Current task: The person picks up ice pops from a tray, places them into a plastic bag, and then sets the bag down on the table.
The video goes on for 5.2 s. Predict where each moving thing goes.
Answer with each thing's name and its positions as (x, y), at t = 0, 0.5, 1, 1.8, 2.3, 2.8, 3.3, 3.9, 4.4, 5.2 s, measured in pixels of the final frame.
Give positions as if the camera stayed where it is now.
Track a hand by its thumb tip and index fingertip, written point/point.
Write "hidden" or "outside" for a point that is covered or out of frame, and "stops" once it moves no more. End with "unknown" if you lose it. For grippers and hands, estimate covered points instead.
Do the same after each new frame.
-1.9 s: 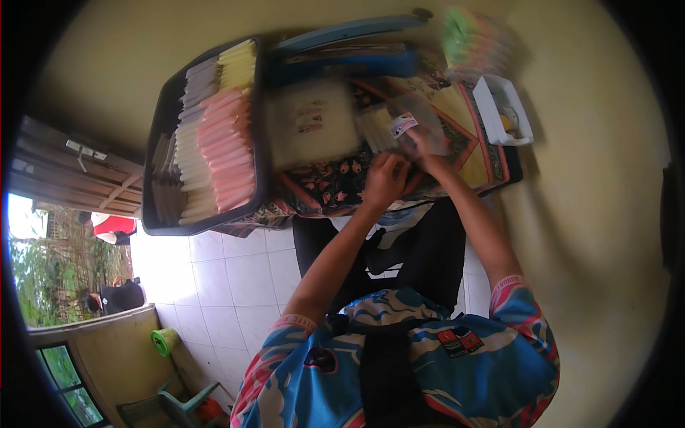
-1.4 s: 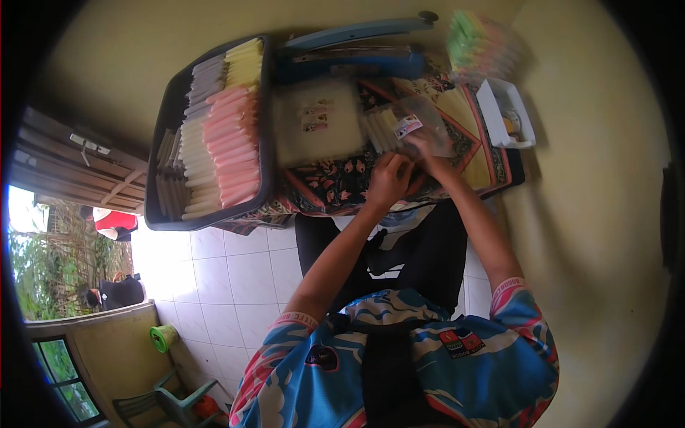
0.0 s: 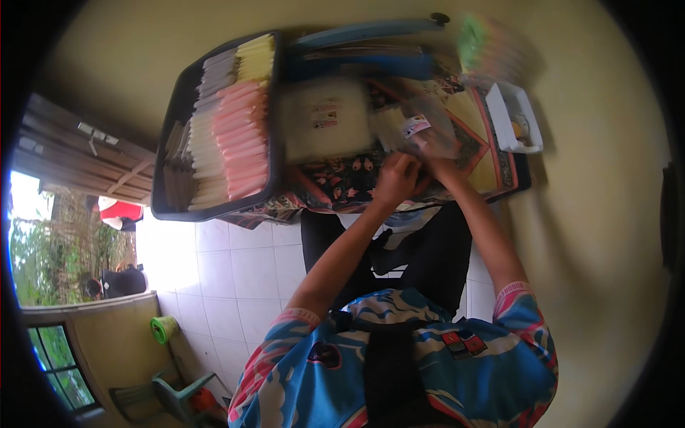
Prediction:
pink ice pop: hidden hidden hidden (228, 148) (443, 190) (430, 151) (417, 132) (412, 128) (407, 118) (405, 117)
pink ice pop: hidden hidden hidden hidden (458, 201) hidden hidden hidden hidden (431, 137)
right hand: (414, 150)/(410, 134) (398, 195)/(389, 175) (239, 189)/(241, 180) (241, 145)/(235, 139) (450, 189)/(439, 180) (429, 166)/(429, 158) (417, 136)/(416, 129) (416, 135)/(413, 128) (417, 126)/(420, 125) (431, 148)/(430, 135)

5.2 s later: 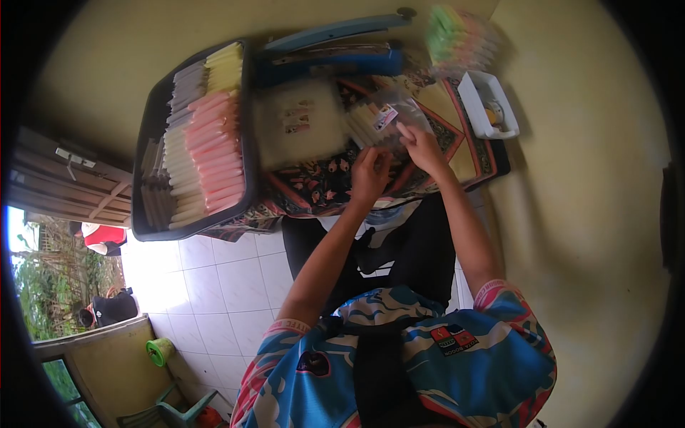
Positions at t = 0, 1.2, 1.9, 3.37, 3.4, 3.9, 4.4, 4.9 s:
pink ice pop: (406, 132) (434, 181) (400, 140) (381, 112) (380, 112) (380, 111) hidden hidden
left hand: (390, 156)/(387, 152) (388, 155)/(385, 152) (388, 155)/(384, 152) (389, 156)/(387, 153) (389, 156)/(387, 152) (398, 163)/(389, 147) (405, 168)/(396, 147) (412, 156)/(402, 149)
right hand: (406, 143)/(404, 130) (440, 180)/(437, 174) (407, 162)/(402, 150) (391, 138)/(387, 120) (391, 139)/(387, 122) (388, 135)/(385, 114) (427, 133)/(434, 117) (428, 138)/(430, 134)

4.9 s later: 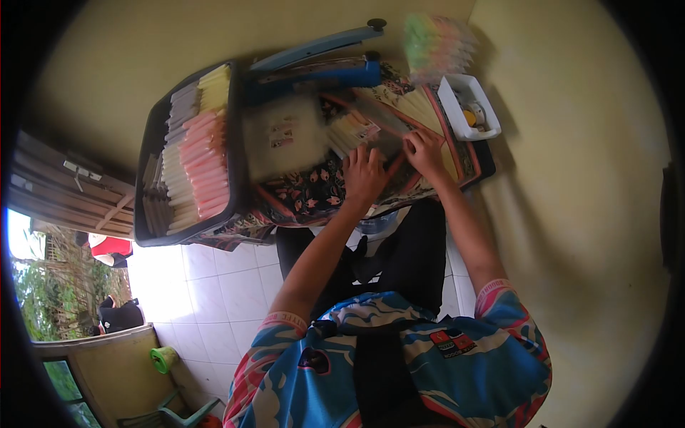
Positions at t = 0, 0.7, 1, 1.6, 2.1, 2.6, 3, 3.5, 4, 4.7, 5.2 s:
clear labeled plastic bag: (370, 133) (375, 144) (375, 144) (374, 145) (373, 145) (373, 146) (373, 146) (375, 146) (375, 148) (369, 148) (366, 144)
left hand: (388, 162)/(377, 156) (390, 177)/(402, 154) (390, 178)/(399, 158) (392, 175)/(395, 162) (391, 179)/(396, 163) (392, 177)/(397, 159) (391, 176)/(400, 162) (390, 176)/(398, 165) (398, 185)/(397, 166) (361, 187)/(360, 174) (358, 185)/(357, 178)
right hand: (406, 144)/(407, 140) (388, 128)/(389, 123) (384, 128)/(386, 121) (382, 135)/(383, 117) (382, 152)/(381, 121) (383, 153)/(382, 121) (383, 155)/(382, 119) (382, 152)/(385, 122) (377, 153)/(382, 123) (361, 120)/(365, 113) (332, 79)/(333, 78)

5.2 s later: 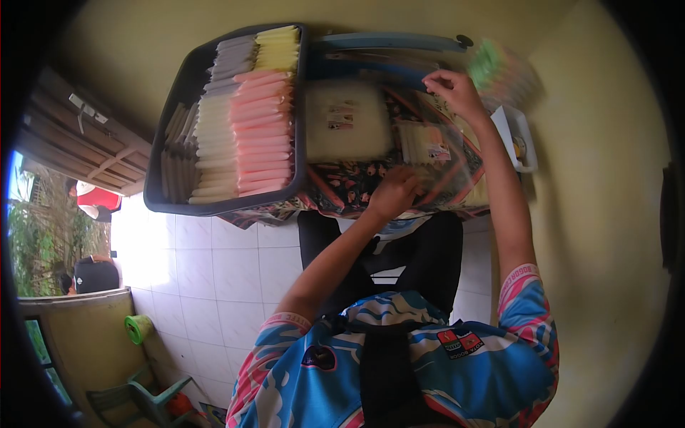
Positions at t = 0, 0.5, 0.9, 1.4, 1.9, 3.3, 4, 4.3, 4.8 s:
yellow ice pop: hidden hidden hidden hidden hidden (492, 193) (493, 214) (462, 213) (442, 181)
yellow ice pop: hidden hidden hidden hidden hidden (414, 190) (421, 185) (425, 179) (425, 179)
left hand: (417, 190)/(419, 183) (416, 194)/(415, 193) (415, 194)/(421, 182) (416, 196)/(423, 182) (422, 192)/(425, 173) (418, 182)/(423, 180) (422, 188)/(427, 180) (430, 178)/(432, 172) (432, 173)/(432, 169)
right hand: (426, 82)/(423, 80) (300, 84)/(295, 76) (279, 64)/(275, 59) (278, 39)/(274, 30) (281, 46)/(282, 34) (490, 198)/(492, 191) (495, 216)/(493, 207) (462, 213)/(455, 210) (442, 197)/(446, 188)

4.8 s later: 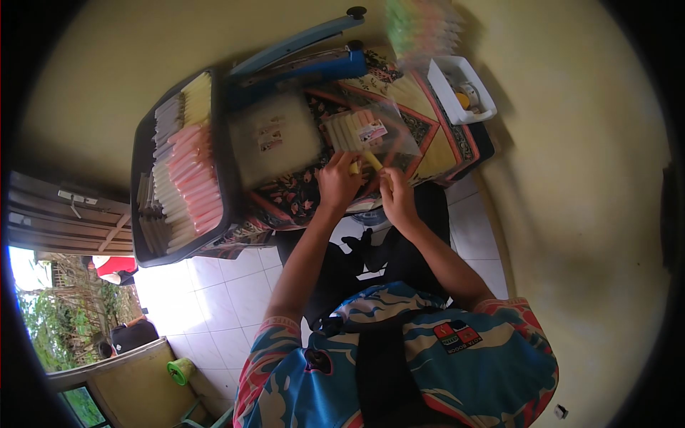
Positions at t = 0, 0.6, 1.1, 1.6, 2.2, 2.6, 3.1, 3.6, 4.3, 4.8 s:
yellow ice pop: (376, 164) (392, 142) (387, 135) (379, 124) (374, 121) stops
yellow ice pop: (354, 169) (360, 174) (362, 182) (363, 185) (363, 186) (363, 185) (388, 189) (416, 193) (395, 196) (387, 151)
left hand: (360, 161)/(357, 157) (364, 167)/(364, 162) (364, 174)/(364, 170) (366, 174)/(365, 171) (366, 175)/(366, 172) (365, 177)/(366, 173) (369, 181)/(367, 171) (366, 172)/(365, 169) stops
right hand: (381, 180)/(382, 170) (392, 164)/(393, 143) (389, 157)/(387, 144) (386, 160)/(382, 136) (379, 150)/(375, 130) (389, 166)/(383, 149) (365, 191)/(367, 177) (431, 186)/(428, 176) (393, 211)/(393, 192) (391, 180)/(385, 162)

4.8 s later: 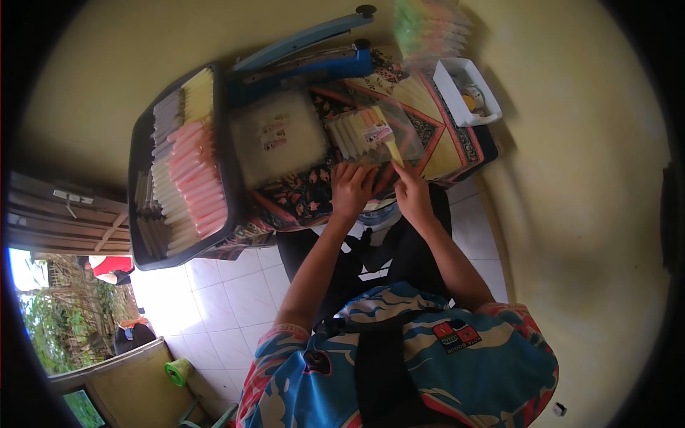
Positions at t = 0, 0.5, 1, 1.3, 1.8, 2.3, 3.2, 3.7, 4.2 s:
yellow ice pop: (395, 153) (397, 132) (390, 123) (387, 120) stops
left hand: (373, 171)/(372, 169) (373, 172)/(372, 170) (373, 172)/(372, 170) (374, 172)/(372, 171) (375, 173)/(374, 169) (375, 174)/(375, 169) (175, 193)/(169, 190) (151, 144)/(153, 138) (157, 148)/(159, 143)
right hand: (399, 182)/(393, 164) (400, 150)/(398, 129) (397, 148)/(395, 134) (392, 144)/(395, 123) (395, 140)/(393, 129) (398, 139)/(394, 127) (404, 152)/(395, 138) (408, 158)/(400, 148) (408, 159)/(400, 150)

